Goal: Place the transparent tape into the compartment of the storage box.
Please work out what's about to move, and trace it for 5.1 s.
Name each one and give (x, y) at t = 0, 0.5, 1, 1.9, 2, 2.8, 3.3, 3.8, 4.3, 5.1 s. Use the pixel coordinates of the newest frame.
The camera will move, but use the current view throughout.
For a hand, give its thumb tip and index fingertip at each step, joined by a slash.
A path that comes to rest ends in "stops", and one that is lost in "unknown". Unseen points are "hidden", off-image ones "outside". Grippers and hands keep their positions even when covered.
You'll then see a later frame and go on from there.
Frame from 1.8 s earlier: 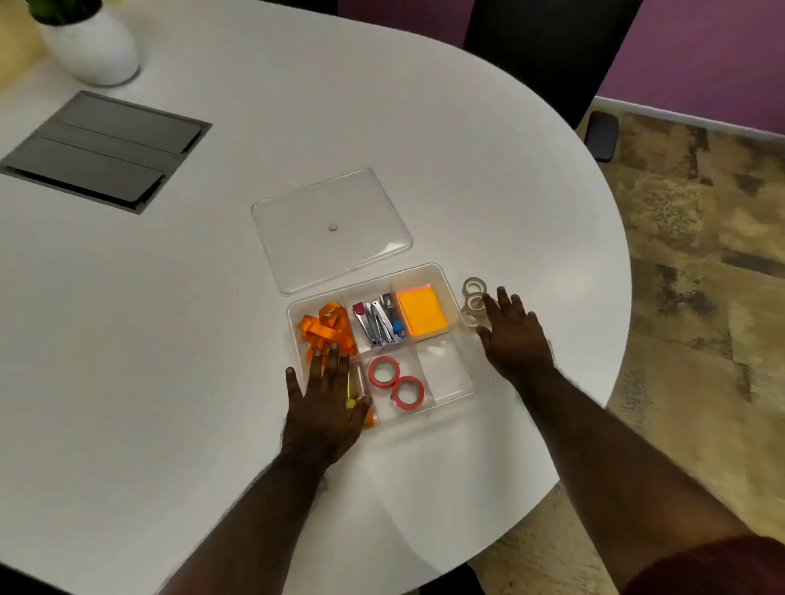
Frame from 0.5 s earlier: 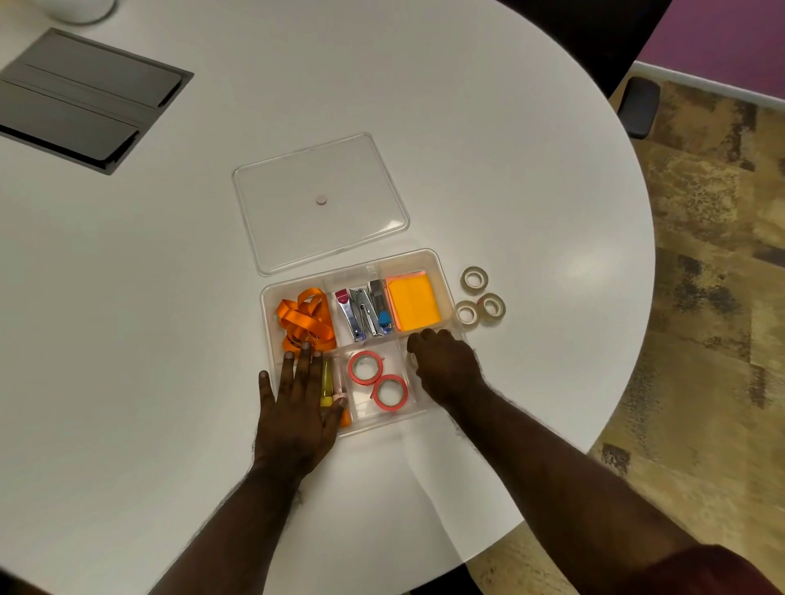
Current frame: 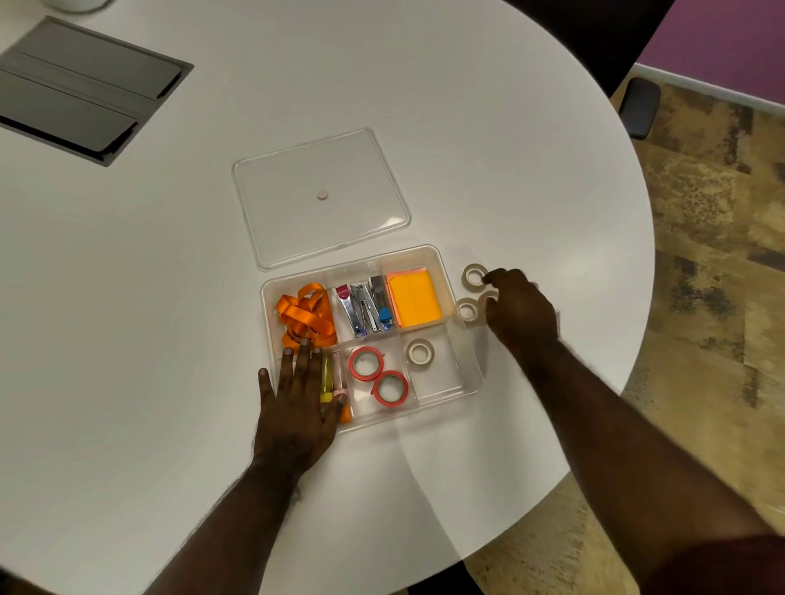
transparent tape roll: (488, 303) (491, 297) (480, 312) (437, 371) stops
transparent tape roll: (467, 310) (467, 310) (467, 310) (467, 313) (471, 308) (433, 356) stops
right hand: (494, 300)/(489, 280) (488, 311)/(490, 283) (435, 376)/(444, 355) (471, 330)/(470, 300) (473, 325)/(476, 293) (432, 328)/(441, 306) (479, 296)/(470, 270) (460, 302)/(462, 268) (422, 395)/(421, 355) (440, 349)/(449, 348)

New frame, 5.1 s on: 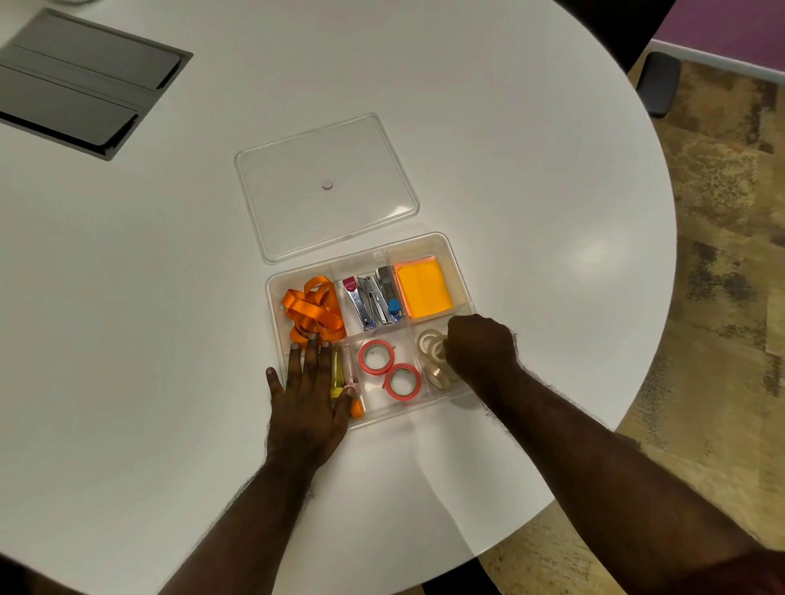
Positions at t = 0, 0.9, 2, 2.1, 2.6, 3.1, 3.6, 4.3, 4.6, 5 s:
transparent tape roll: (440, 350) (432, 344) (428, 336) stops
left hand: (352, 390)/(326, 348) (350, 389)/(326, 349) (350, 388)/(326, 348) (351, 389)/(326, 348) (351, 388)/(325, 348) (350, 389)/(326, 347) (350, 390)/(326, 349) (351, 388)/(326, 350) (350, 390)/(325, 350) (324, 341)/(301, 296)
right hand: (452, 341)/(461, 340) (456, 339)/(454, 340) (456, 349)/(455, 343) (441, 365)/(450, 356) (440, 367)/(449, 362) (475, 353)/(473, 356) (475, 371)/(468, 363) (467, 380)/(459, 366) (459, 343)/(457, 337) (435, 264)/(439, 230)

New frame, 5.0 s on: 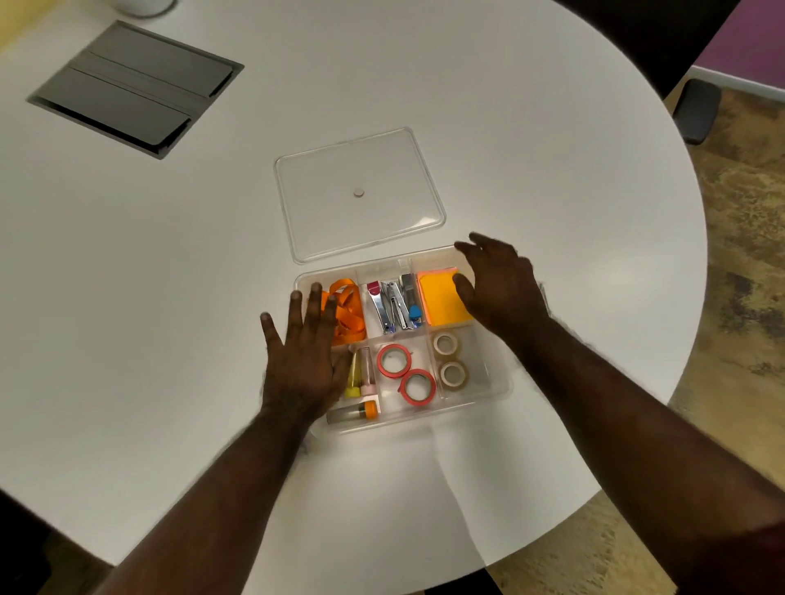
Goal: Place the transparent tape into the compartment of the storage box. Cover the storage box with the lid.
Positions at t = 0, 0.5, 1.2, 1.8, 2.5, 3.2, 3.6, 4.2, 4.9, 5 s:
clear plastic lid: (358, 194) (350, 189) (341, 175) (340, 132) (396, 320) (397, 332) stops
left hand: (346, 340)/(327, 295) (298, 258)/(280, 229) (295, 228)/(283, 234) (242, 222)/(294, 240) (292, 337)/(299, 314) (310, 359)/(300, 335) (308, 362)/(307, 344) (309, 363)/(311, 346) (326, 426)/(327, 402) (321, 426)/(324, 403)
right hand: (457, 274)/(463, 242) (424, 231)/(439, 208) (430, 185)/(427, 186) (483, 183)/(479, 181) (492, 257)/(489, 250) (474, 271)/(478, 268) (469, 263)/(470, 268) (458, 237)/(465, 258) (490, 361)/(487, 342) (495, 364)/(491, 347)

